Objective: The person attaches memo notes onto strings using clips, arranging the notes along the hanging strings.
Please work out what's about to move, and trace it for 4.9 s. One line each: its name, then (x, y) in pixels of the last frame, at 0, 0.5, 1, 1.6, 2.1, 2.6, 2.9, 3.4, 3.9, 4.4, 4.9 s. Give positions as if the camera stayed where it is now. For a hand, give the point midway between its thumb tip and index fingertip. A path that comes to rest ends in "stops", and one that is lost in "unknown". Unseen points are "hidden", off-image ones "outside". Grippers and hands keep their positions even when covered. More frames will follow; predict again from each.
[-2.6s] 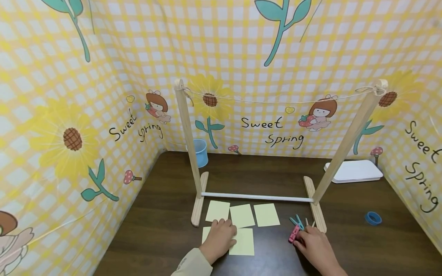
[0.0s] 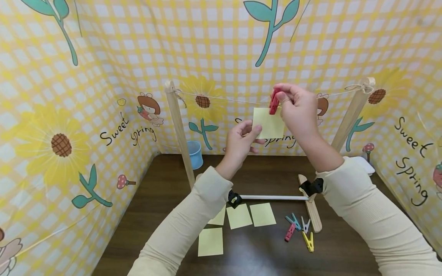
yellow memo note: (211, 242) (211, 242) (211, 242) (211, 242) (213, 243) (213, 214) (218, 195) (217, 161) (228, 138) (232, 126) (237, 120)
red clothespin: (290, 232) (290, 232) (290, 232) (289, 232) (291, 228) (291, 212) (280, 197) (254, 158) (243, 99) stops
left hand: (254, 124) (249, 126) (227, 178) (204, 231) (200, 229) (204, 202) (204, 186) (204, 160) (214, 138) (217, 127) (221, 119)
right hand: (266, 91) (272, 88) (289, 161) (278, 227) (280, 226) (281, 204) (264, 193) (240, 162) (233, 99) (232, 92) (230, 94)

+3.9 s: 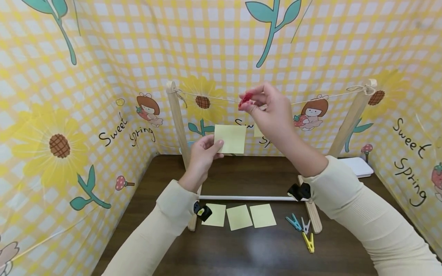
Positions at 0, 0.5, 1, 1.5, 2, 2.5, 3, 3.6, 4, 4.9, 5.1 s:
yellow memo note: (230, 139) (234, 127) (238, 120) stops
yellow memo note: (215, 215) (215, 215) (215, 215) (215, 215) (215, 215) (215, 215) (221, 213) (218, 213) (216, 210) (202, 146) (201, 133)
teal clothespin: (294, 222) (294, 222) (294, 222) (294, 222) (294, 222) (294, 222) (292, 214) (292, 214) (288, 203) (239, 136) (223, 110)
left hand: (216, 139) (219, 128) (223, 120) (219, 125) (213, 180) (214, 206) (212, 208) (209, 209) (204, 196) (188, 140) (185, 127)
right hand: (236, 100) (234, 93) (233, 95) (239, 92) (276, 168) (278, 212) (279, 214) (277, 210) (273, 200) (230, 136) (216, 108)

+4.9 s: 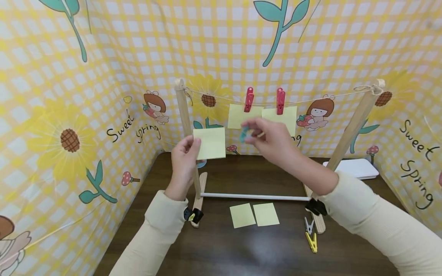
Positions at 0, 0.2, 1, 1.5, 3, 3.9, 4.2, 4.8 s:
yellow memo note: (209, 143) (208, 131) (211, 118) (212, 117) (212, 113) stops
yellow memo note: (242, 215) (242, 215) (242, 215) (242, 215) (244, 214) (238, 211) (240, 199) (288, 161)
teal clothespin: (245, 134) (230, 108) (217, 99) (216, 98) (215, 95) stops
gray clothespin: (309, 225) (309, 225) (309, 225) (309, 225) (310, 226) (308, 213) (318, 203) (334, 141)
left hand: (194, 138) (192, 125) (194, 112) (196, 112) (230, 210) (222, 206) (227, 192) (271, 161)
right hand: (236, 134) (223, 106) (209, 95) (206, 91) (297, 214) (298, 204) (309, 196) (327, 136)

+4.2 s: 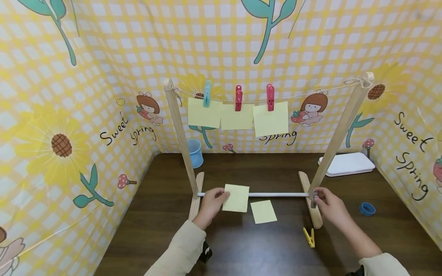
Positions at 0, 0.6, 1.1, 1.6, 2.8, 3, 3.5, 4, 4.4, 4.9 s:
yellow memo note: (236, 198) (284, 158) (296, 126) (300, 118) (302, 115) stops
gray clothespin: (315, 199) (327, 136) (319, 82) (306, 88) (304, 93) stops
left hand: (223, 192) (264, 158) (275, 131) (280, 123) (274, 148) (266, 173) (243, 204) (246, 212) (247, 210) (244, 209)
right hand: (305, 193) (319, 131) (312, 75) (297, 78) (315, 93) (322, 127) (300, 215) (294, 227) stops

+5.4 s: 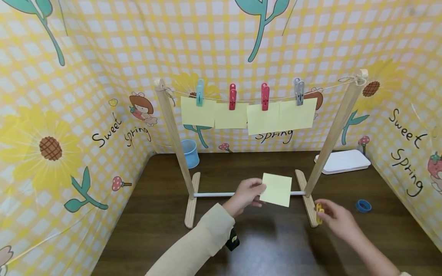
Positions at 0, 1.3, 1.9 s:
yellow memo note: (276, 189) (322, 117) (325, 111)
yellow clothespin: (319, 213) (339, 76) (331, 85)
left hand: (259, 185) (301, 126) (303, 120)
right hand: (307, 206) (326, 69) (317, 79)

